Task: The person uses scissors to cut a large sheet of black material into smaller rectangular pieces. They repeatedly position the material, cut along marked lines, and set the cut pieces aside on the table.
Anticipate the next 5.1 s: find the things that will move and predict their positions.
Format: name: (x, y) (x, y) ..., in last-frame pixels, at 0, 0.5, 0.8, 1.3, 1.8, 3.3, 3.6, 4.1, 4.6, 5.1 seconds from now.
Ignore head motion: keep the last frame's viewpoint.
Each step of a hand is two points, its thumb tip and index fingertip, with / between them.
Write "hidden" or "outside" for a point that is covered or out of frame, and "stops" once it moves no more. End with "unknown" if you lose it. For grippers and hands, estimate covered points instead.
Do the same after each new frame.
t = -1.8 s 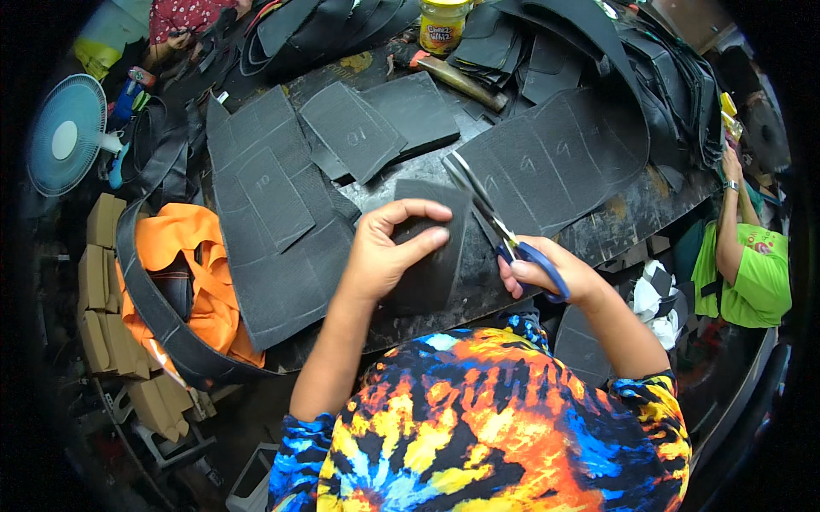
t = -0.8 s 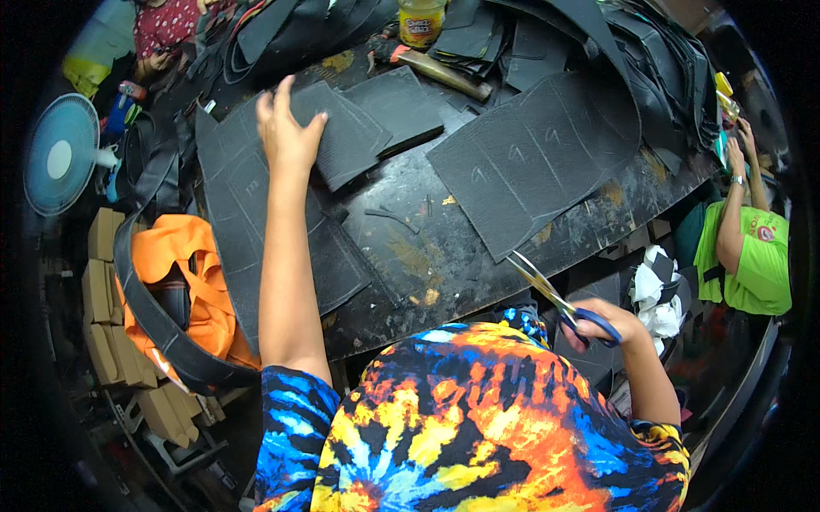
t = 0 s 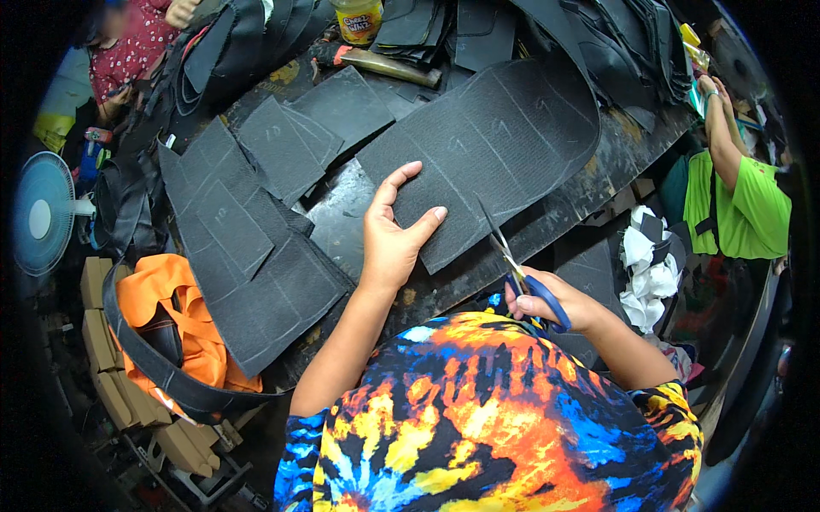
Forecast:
blue-handled scissors: (515, 268) (501, 253) (497, 246) (465, 207) (484, 178) (468, 208) (488, 140) (481, 152) (470, 145) (478, 207)
black rectangular piece marked 9: hidden hidden hidden (423, 222) (409, 220) (396, 282) (424, 237) (427, 248) (416, 243) (358, 243)
left hand: (445, 213)/(421, 168) (448, 225)/(425, 181) (451, 232)/(420, 183) (457, 243)/(424, 190) (447, 244)/(391, 188) (399, 272)/(406, 225) (318, 172)/(299, 157) (270, 151)/(263, 164) (232, 220)/(195, 214) (367, 235)/(354, 176)
right hand: (511, 303)/(516, 301) (497, 287)/(506, 291) (492, 281)/(505, 288) (463, 237)/(459, 243) (464, 237)/(472, 216) (467, 260)/(476, 243) (460, 210)/(468, 184) (465, 217)/(467, 191) (451, 212)/(455, 186) (491, 254)/(493, 244)

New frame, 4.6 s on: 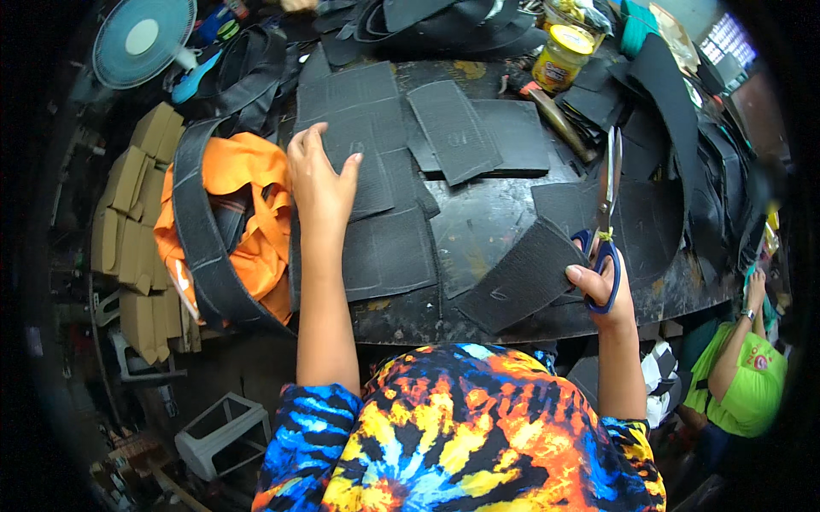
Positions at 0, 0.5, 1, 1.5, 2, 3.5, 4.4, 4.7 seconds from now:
blue-handled scissors: (605, 227) (585, 275) (576, 293) (612, 309) (652, 280) (598, 354) (566, 331) (567, 315)
black rectangular piece marked 9: (523, 276) (480, 250) (465, 238) (440, 139) stops
left hand: (364, 159)/(333, 130) (502, 249)/(516, 196) (475, 212)/(489, 168) (515, 247)/(521, 202) (545, 249)/(541, 195) (540, 266)/(538, 232) (541, 279)/(537, 242) (543, 260)/(528, 214)
right hand: (568, 268)/(573, 250) (579, 316)/(576, 309) (566, 326)/(576, 327) (601, 329)/(601, 341) (634, 309)/(651, 312) (596, 379)/(595, 380) (550, 352)/(554, 364) (548, 345)/(556, 352)

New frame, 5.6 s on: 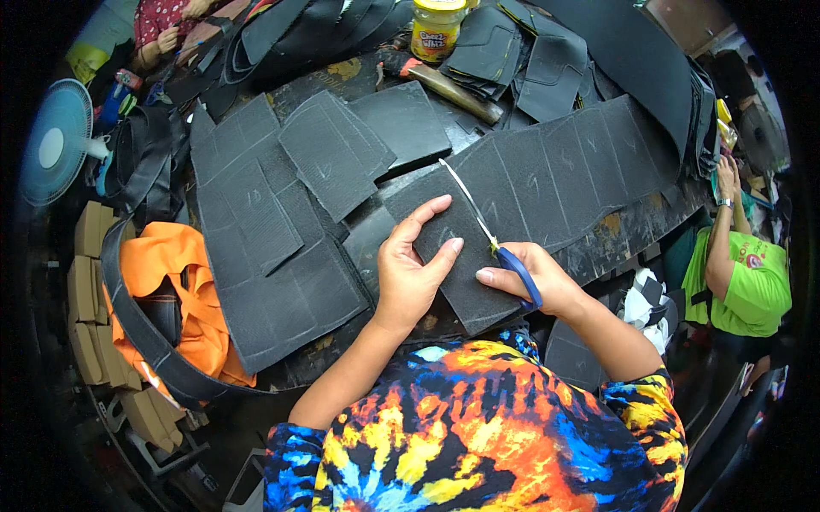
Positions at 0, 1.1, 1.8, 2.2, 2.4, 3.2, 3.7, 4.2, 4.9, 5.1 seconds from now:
blue-handled scissors: (493, 242) (548, 323) (539, 323) (530, 311) (529, 309) (515, 269) (499, 225) (516, 224) (499, 298) (506, 305)
long black marked sheet: (545, 177) (551, 180) (551, 191) (543, 192) (540, 192) (537, 193) (558, 183) (567, 198) stops
black rectangular piece: (451, 250) (258, 212) stops
black rectangular piece: hidden hidden hidden hidden hidden hidden (461, 241) (472, 281) (412, 319) (412, 316)
left hand: (458, 242)/(448, 205) (246, 184)/(235, 166) (485, 240)/(478, 201) (475, 247)/(467, 203) (476, 251)/(468, 209) (484, 268)/(462, 207) (488, 279)/(469, 215) (464, 320)/(463, 265) (437, 305)/(449, 269) (428, 301)/(443, 264)
right hand: (481, 275)/(482, 278) (563, 348)/(558, 354) (534, 356)/(532, 350) (517, 341)/(524, 341) (518, 341)/(527, 344) (501, 295)/(511, 305) (491, 259)/(491, 267) (499, 290)/(491, 257) (497, 337)/(512, 329) (503, 339)/(523, 337)

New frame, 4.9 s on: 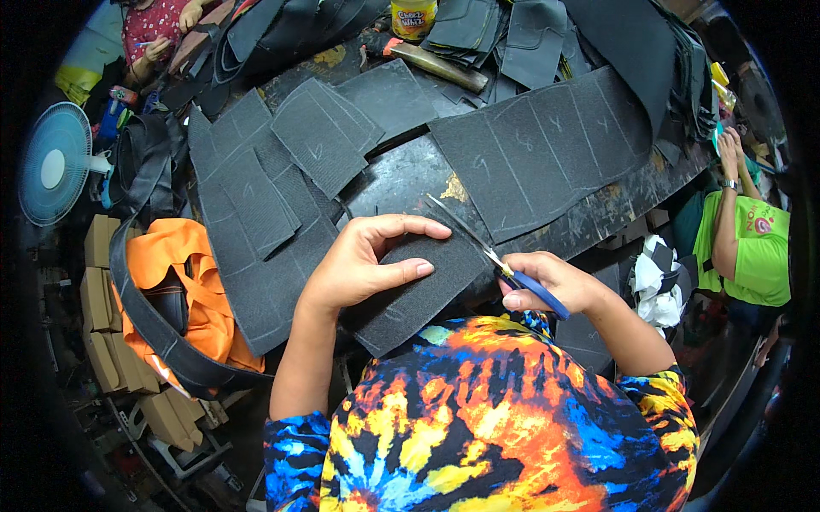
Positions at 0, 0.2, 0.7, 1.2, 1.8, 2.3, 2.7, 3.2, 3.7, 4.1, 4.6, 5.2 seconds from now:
blue-handled scissors: (500, 265) (509, 272) (557, 284) (544, 285) (535, 282) (533, 265) (520, 238) (516, 245) (497, 215) (488, 255) (495, 277) (551, 278)
long black marked sheet: (545, 151) (545, 151) (545, 151) (540, 157) (538, 155) (536, 170) (536, 173) (530, 174) (535, 170) (541, 174) stops
black rectangular piece: (413, 292) (412, 289) (334, 121) (326, 123) stops
black rectangular piece: hidden hidden hidden hidden hidden hidden hidden hidden (454, 224) (390, 287) (348, 270) (257, 201)
left hand: (433, 273)/(444, 236) (423, 269)/(438, 231) (347, 124)/(301, 81) (490, 213)/(478, 171) (494, 221)/(480, 178) (490, 210)/(445, 152) (476, 199)/(454, 152) (469, 199)/(445, 150) (468, 208)/(447, 161) (413, 278)/(423, 243) (329, 241)/(334, 206) (383, 195)/(362, 146)
right hand: (501, 305)/(516, 297) (508, 307)/(529, 305) (566, 307)/(558, 326) (538, 320)/(534, 316) (522, 311)/(530, 316) (516, 300)/(526, 306) (508, 263)/(509, 278) (505, 270)/(505, 285) (484, 244)/(474, 249) (494, 295)/(494, 289) (502, 315)/(515, 312) (550, 312)/(556, 318)

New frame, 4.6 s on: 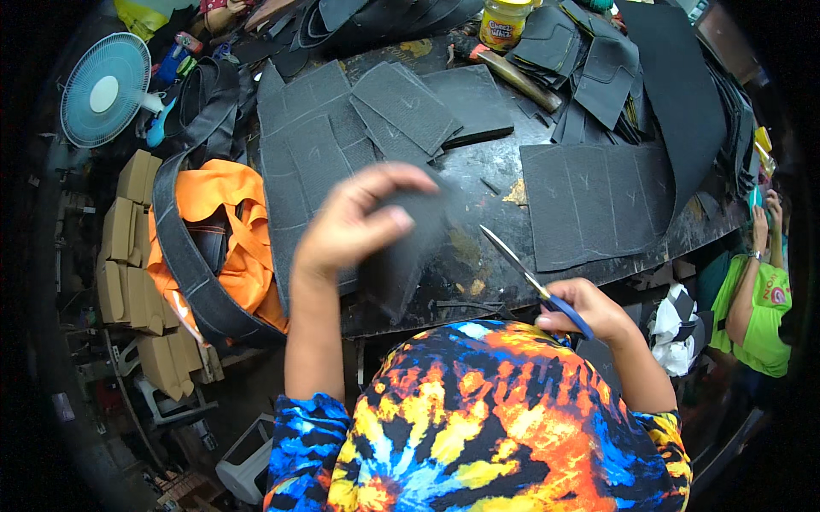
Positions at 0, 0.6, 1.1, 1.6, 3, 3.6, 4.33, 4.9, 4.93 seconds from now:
blue-handled scissors: (538, 287) (586, 300) (581, 300) (577, 287) (596, 201) (569, 246) (555, 296) (542, 284) (542, 283)
black rectangular piece: (404, 250) (323, 165) stops
black rectangular piece: hidden hidden hidden hidden (516, 199) (467, 279) (457, 263) (464, 279) (463, 278)
left hand: (397, 215)/(409, 184) (453, 185)/(440, 135) (550, 225)/(546, 188) (552, 238)/(549, 197) (529, 232)/(506, 175) (495, 265)/(512, 204) (477, 253)/(493, 225) (485, 271)/(506, 248) (485, 272)/(507, 250)
right hand: (538, 324)/(549, 324) (580, 332)/(582, 340) (572, 326)/(564, 327) (560, 312)/(560, 321) (564, 237)/(557, 214) (561, 280)/(559, 285) (545, 332)/(560, 330) (535, 320)/(554, 320) (535, 319)/(553, 319)

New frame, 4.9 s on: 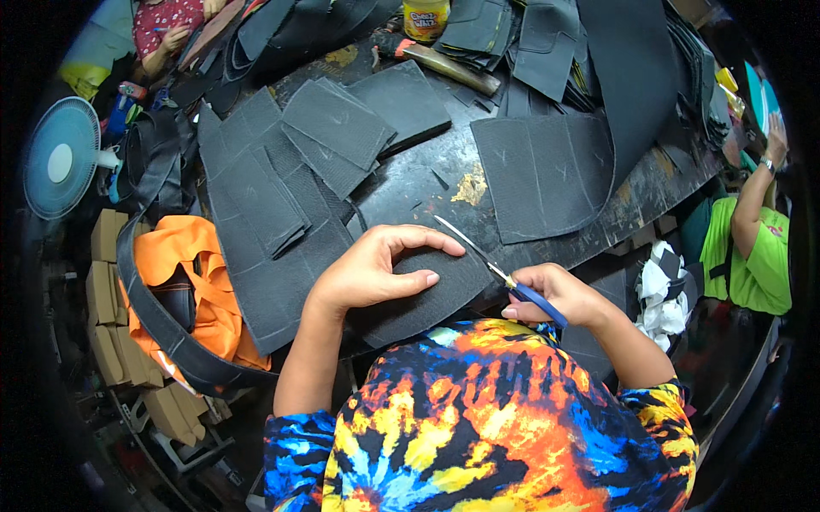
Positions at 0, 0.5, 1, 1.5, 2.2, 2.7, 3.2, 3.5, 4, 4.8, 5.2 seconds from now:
blue-handled scissors: (506, 278) (575, 303) (556, 292) (549, 284) (555, 271) (540, 248) (529, 229) (511, 264) (501, 270) outside outside
long black marked sheet: (547, 174) (547, 174) (554, 176) (557, 179) (547, 191) (541, 187) (564, 183) (564, 183) (564, 183) (584, 158) (591, 150)
black rectangular piece: (422, 289) (338, 121) stops
black rectangular piece: hidden hidden hidden hidden hidden (492, 225) (468, 236) (417, 284) (347, 259) (256, 206) (256, 206)
left hand: (439, 283)/(459, 255) (298, 112)/(278, 74) (521, 211)/(514, 158) (525, 224)/(517, 177) (509, 187)/(477, 134) (500, 210)/(493, 163) (478, 219)/(478, 190) (438, 275)/(453, 244) (343, 230)/(346, 186) (526, 191)/(509, 162) (520, 209)/(518, 192)
right hand: (504, 316)/(525, 312) (587, 319)/(575, 340) (548, 319)/(547, 323) (531, 307)/(532, 312) (541, 300)/(548, 319) (521, 277)/(524, 294) (517, 258)/(505, 261) (515, 298)/(513, 299) (497, 308)/(518, 303) (640, 15)/(651, 0) outside

